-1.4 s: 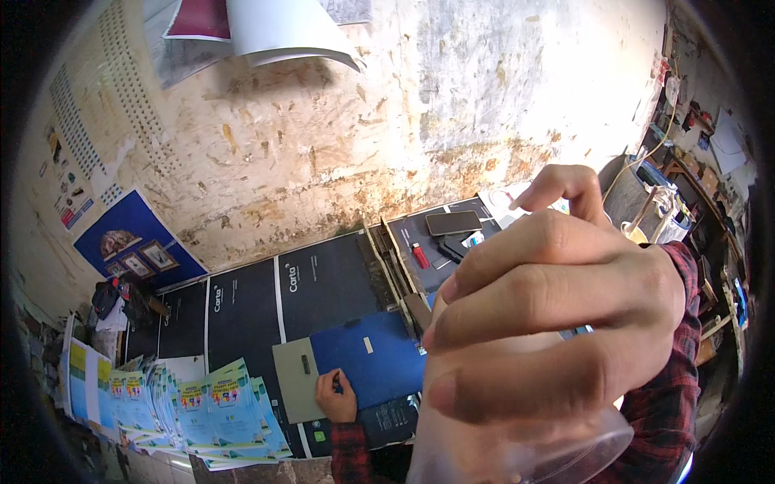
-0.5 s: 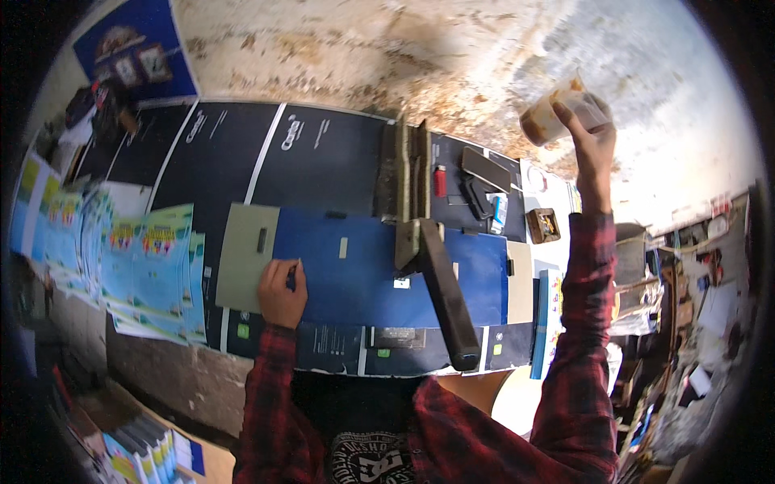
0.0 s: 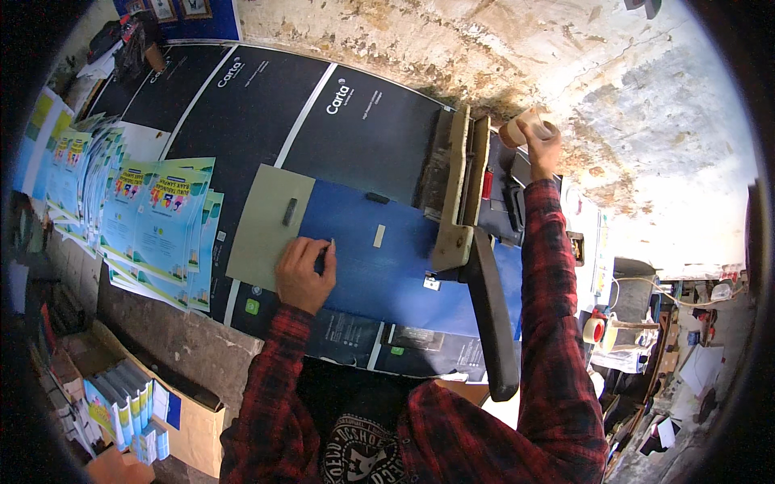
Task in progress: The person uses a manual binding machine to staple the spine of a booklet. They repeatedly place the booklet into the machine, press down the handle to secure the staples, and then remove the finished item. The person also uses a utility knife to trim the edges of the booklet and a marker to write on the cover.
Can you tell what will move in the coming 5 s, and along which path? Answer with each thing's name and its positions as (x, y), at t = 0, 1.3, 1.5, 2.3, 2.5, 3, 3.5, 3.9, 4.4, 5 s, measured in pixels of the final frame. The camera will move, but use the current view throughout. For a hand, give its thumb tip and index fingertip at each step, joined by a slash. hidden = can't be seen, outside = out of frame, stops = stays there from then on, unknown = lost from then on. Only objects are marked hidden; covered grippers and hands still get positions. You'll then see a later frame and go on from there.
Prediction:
light blue printed booklet: (602, 260) (602, 260) (562, 347) (569, 349) (567, 354) (492, 378) (452, 299) (444, 282) (454, 287) (460, 286)
left hand: (329, 248)/(325, 249) (321, 244)/(317, 242) (319, 243)/(316, 242) (358, 312)/(358, 300) (443, 402)/(451, 373) (440, 395)/(436, 383) (395, 278)/(399, 275) (355, 254)/(356, 250) (384, 260)/(384, 260) (384, 263)/(389, 264)
right hand: (520, 122)/(542, 123) (568, 342)/(573, 342) (552, 346)/(581, 340) (574, 343)/(571, 346) (573, 354)/(563, 359) (486, 339)/(498, 341) (469, 269)/(484, 248) (456, 286)/(483, 267) (467, 286)/(497, 265) (469, 286)/(497, 263)

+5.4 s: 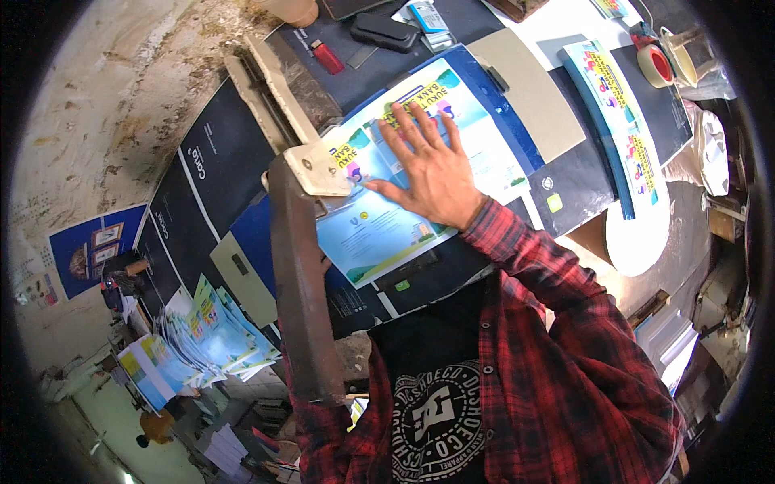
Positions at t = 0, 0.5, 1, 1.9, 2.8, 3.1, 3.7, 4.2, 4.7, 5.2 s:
light blue printed booklet: (409, 169) (413, 170) (422, 166) (416, 173) (411, 176) (416, 176) (415, 174) (412, 160) (378, 191) (372, 197)
heavy-duty stapler lever handle: (303, 278) (303, 278) (303, 278) (303, 278) (323, 231) (353, 196) (397, 183) (397, 183) (397, 183) (308, 252)
left hand: (310, 226)/(321, 221) (311, 226)/(321, 220) (332, 215)/(336, 211) (377, 237)/(350, 210) (392, 224)/(357, 200) (389, 223)/(360, 197) (387, 221)/(363, 192) (370, 230)/(348, 204) (355, 240)/(333, 216) (355, 239)/(334, 216)
right hand: (373, 182)/(389, 122) (382, 175)/(397, 115) (403, 163)/(415, 105) (384, 182)/(374, 136) (335, 295)/(312, 220) (355, 263)/(336, 215) (431, 126)/(445, 91) (478, 130)/(497, 76) (437, 139)/(446, 73) (346, 296)/(315, 224)

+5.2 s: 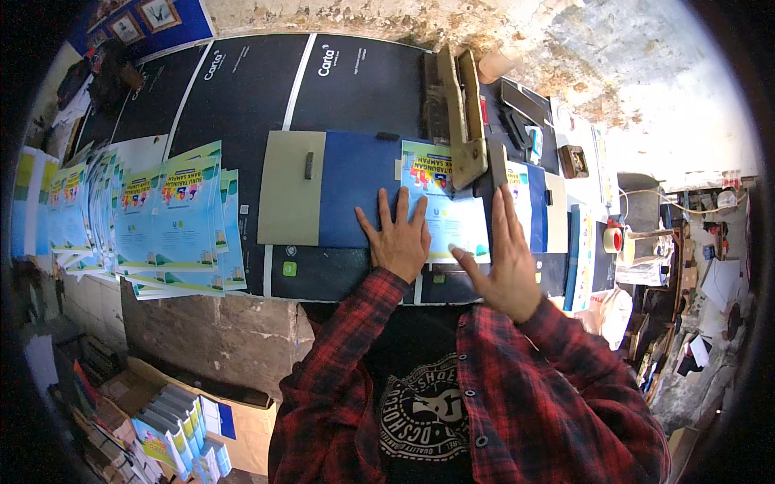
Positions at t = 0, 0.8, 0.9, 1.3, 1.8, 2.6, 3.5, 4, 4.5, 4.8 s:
light blue printed booklet: (470, 206) (484, 212) (477, 211) (446, 207) (471, 201) (452, 204) (427, 205) (436, 209) (402, 202) (393, 204)
heavy-duty stapler lever handle: (501, 200) (531, 212) (531, 212) (531, 212) (531, 212) (531, 212) (488, 194) (525, 209) stops
left hand: (423, 225)/(423, 198) (417, 214)/(392, 193) (418, 208)/(394, 196) (341, 191)/(341, 192) (341, 187)/(343, 189) (424, 229)/(411, 194) (430, 232)/(414, 199) (430, 225)/(413, 192) (404, 220)/(386, 188) (395, 221)/(377, 188)
right hand: (461, 249)/(505, 190) (522, 210)/(535, 187) (511, 227)/(535, 204) (458, 242)/(483, 205) (451, 233)/(484, 202) (478, 223)/(482, 195) (443, 246)/(485, 198) (544, 190)/(532, 179) (495, 202)/(488, 194) (491, 202)/(485, 192)

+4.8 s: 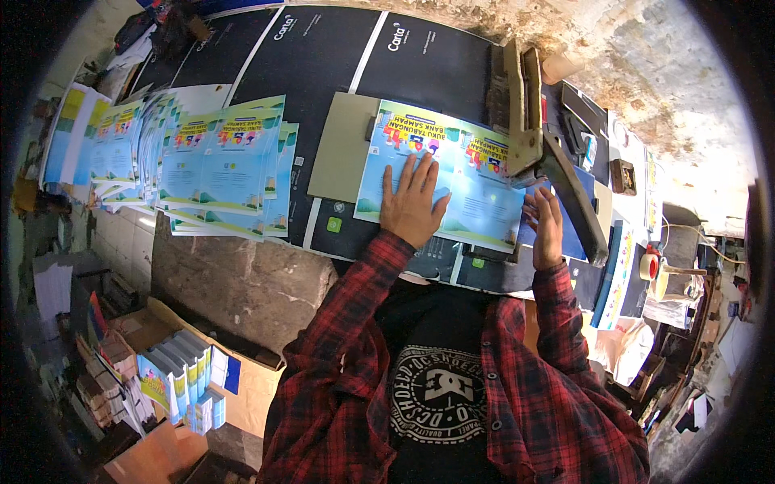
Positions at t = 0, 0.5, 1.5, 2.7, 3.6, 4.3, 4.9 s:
light blue printed booklet: (448, 177) (442, 177) (441, 176) (227, 158) stops
light blue printed booklet: (619, 273) (619, 273) (619, 273) (611, 274) (601, 276) (605, 271) (573, 298)
left hand: (446, 197)/(433, 163) (441, 197)/(429, 163) (386, 166)/(358, 151) (393, 210)/(390, 196) (501, 331)/(520, 311) (466, 313)/(476, 293) (559, 305)/(572, 249)
right hand: (541, 196)/(537, 188) (639, 151)/(620, 120) (553, 183)/(566, 157) (629, 280)/(628, 285) (607, 271)/(618, 287) (594, 278)/(618, 282) (590, 295)/(593, 297)

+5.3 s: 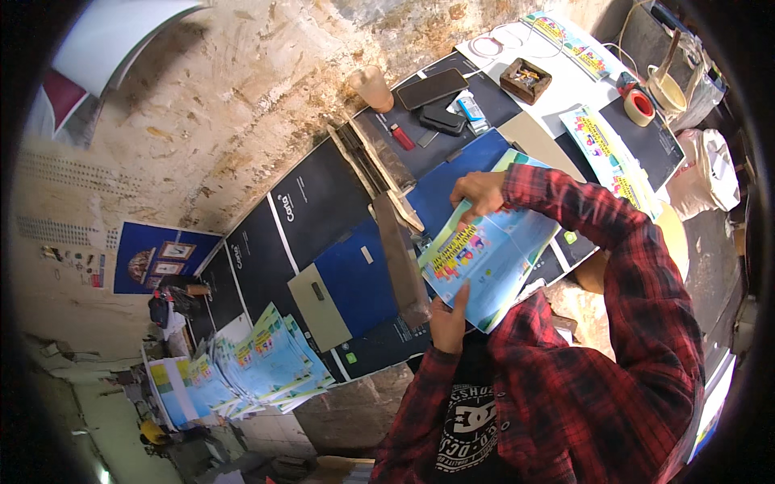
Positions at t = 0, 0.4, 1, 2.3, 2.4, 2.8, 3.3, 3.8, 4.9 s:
light blue printed booklet: (490, 246) (477, 232) (482, 211) (481, 207) (472, 210) (476, 203) (472, 208) (471, 202) (421, 248)
left hand: (466, 289)/(460, 278) (419, 282)/(420, 270) (407, 265)/(413, 265) (393, 267)/(400, 264) (384, 272)/(392, 270) (397, 265)/(403, 262) (391, 268)/(396, 264) (405, 265)/(406, 261) (451, 267)/(423, 247)
right hand: (464, 229)/(467, 214) (489, 235)/(503, 191) (484, 212)/(495, 173) (468, 218)/(472, 181) (457, 225)/(462, 185) (465, 218)/(467, 178) (430, 247)/(431, 207) (446, 234)/(444, 193) (353, 236)/(355, 167)

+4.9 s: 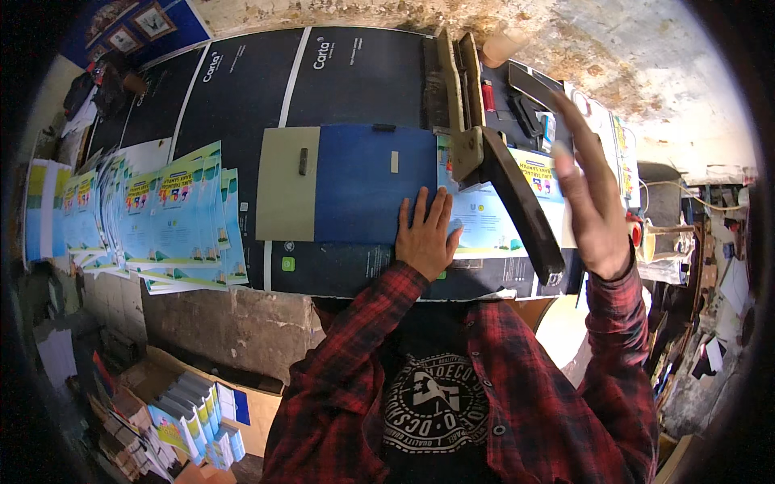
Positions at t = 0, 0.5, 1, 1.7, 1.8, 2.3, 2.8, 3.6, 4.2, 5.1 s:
light blue printed booklet: (503, 203) (504, 203) (509, 203) (479, 193) (477, 199) (471, 201) (472, 202) (398, 189) (419, 190) (430, 198)
heavy-duty stapler lever handle: (522, 203) (494, 191) (533, 201) (533, 201) (533, 201) (491, 193) (524, 209) stops
left hand: (459, 231)/(448, 195) (465, 232)/(454, 196) (469, 226)/(468, 191) (440, 220)/(432, 186) (441, 219)/(432, 185) (440, 223)/(432, 190) (426, 216)/(412, 186) (312, 178)/(317, 183) (325, 179)/(328, 180) (431, 223)/(411, 187)
right hand: (548, 158)/(561, 106) (456, 230)/(501, 182) (554, 185)/(572, 175) (527, 198)/(546, 173) (549, 174)/(562, 150) (452, 232)/(487, 184) (537, 155)/(538, 129) (441, 217)/(470, 184) (459, 215)/(487, 184) (539, 153)/(538, 124)

